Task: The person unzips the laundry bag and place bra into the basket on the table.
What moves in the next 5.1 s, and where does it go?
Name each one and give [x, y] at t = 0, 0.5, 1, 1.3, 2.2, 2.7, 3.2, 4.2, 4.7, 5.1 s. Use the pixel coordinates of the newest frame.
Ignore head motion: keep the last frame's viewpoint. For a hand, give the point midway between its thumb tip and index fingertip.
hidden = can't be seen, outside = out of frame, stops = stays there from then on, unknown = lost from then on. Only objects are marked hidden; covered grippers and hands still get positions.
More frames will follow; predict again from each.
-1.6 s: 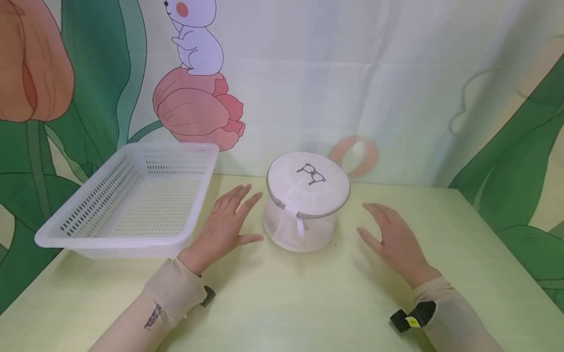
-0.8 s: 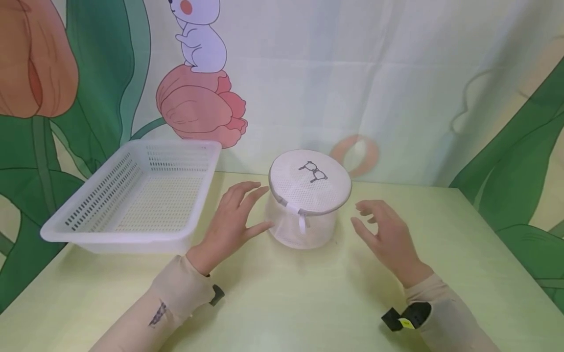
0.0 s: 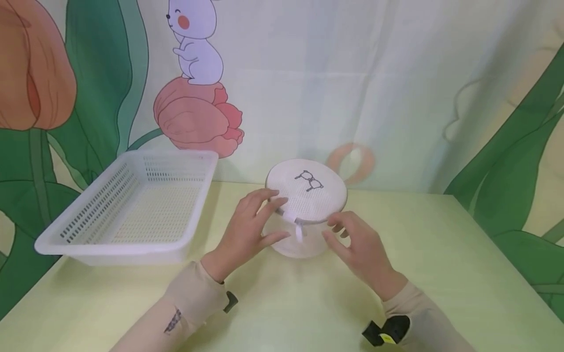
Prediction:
left hand: [287, 214] [296, 214] [297, 214] [299, 217] [303, 222] [301, 221] [300, 220] [295, 219] [291, 217] [288, 215]
right hand: [324, 225] [312, 228] [307, 232] [306, 234] [306, 235] [305, 235] [307, 234] [310, 233] stops

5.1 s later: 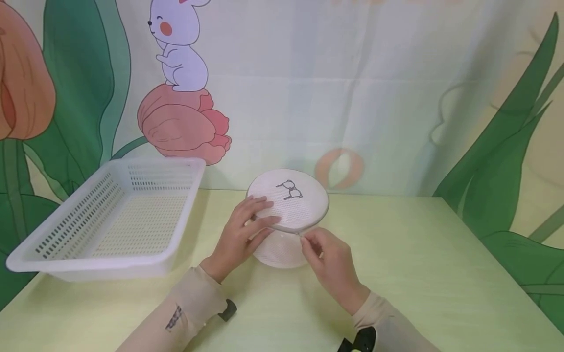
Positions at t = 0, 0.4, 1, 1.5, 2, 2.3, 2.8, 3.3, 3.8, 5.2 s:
left hand: [276, 221] [273, 218] [264, 214] [267, 212] [283, 220] [288, 226] [290, 229] [287, 229] stops

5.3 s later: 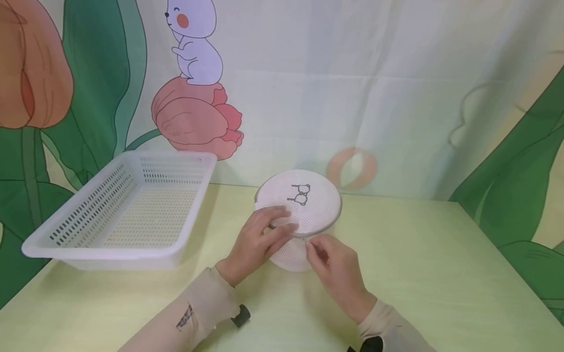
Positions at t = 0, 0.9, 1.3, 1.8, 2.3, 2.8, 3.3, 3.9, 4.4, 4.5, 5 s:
left hand: [293, 228] [287, 225] [285, 223] [282, 221] [279, 221] [277, 220] [273, 218] [269, 214] [271, 214] [273, 214] [281, 218]
right hand: [307, 241] [310, 239] [311, 238] [312, 237] [313, 238] [314, 237] [316, 236] stops

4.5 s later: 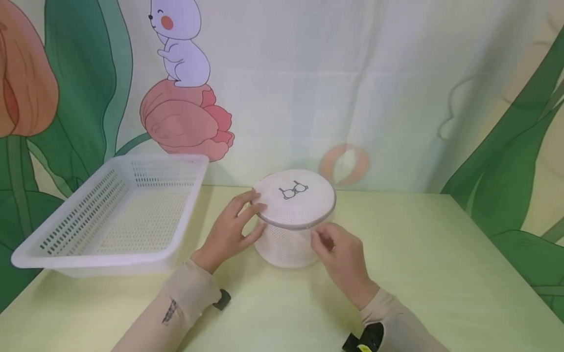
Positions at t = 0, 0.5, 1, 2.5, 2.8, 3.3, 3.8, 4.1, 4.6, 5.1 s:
left hand: [266, 213] [274, 216] [291, 226] [290, 229] [290, 229] [289, 229] [287, 229] [285, 227] [281, 224] [278, 223]
right hand: [312, 231] [311, 232] [310, 232] [300, 238] [298, 239] [299, 241] [300, 239] [301, 238] stops

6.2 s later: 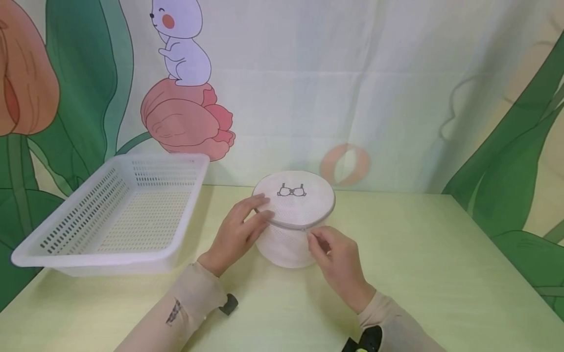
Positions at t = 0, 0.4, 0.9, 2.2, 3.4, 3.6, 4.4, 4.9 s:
left hand: [272, 216] [271, 215] [269, 214] [267, 211] [285, 220] [290, 223] [296, 228] [294, 229]

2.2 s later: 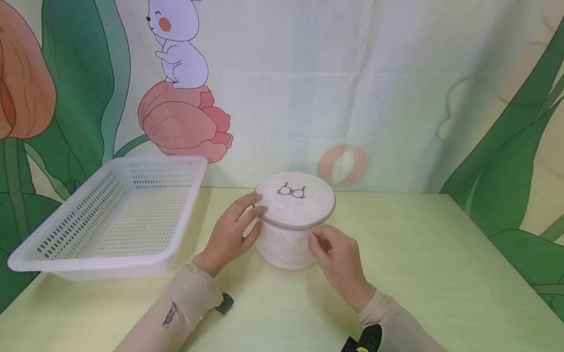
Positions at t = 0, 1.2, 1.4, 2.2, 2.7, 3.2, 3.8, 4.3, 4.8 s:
left hand: [265, 213] [283, 221] [288, 224] [294, 229] [292, 230] [289, 230] [287, 229] [285, 227] [281, 224]
right hand: [308, 233] [307, 233] [307, 234] [302, 238] [300, 240] [299, 241] [300, 240] stops

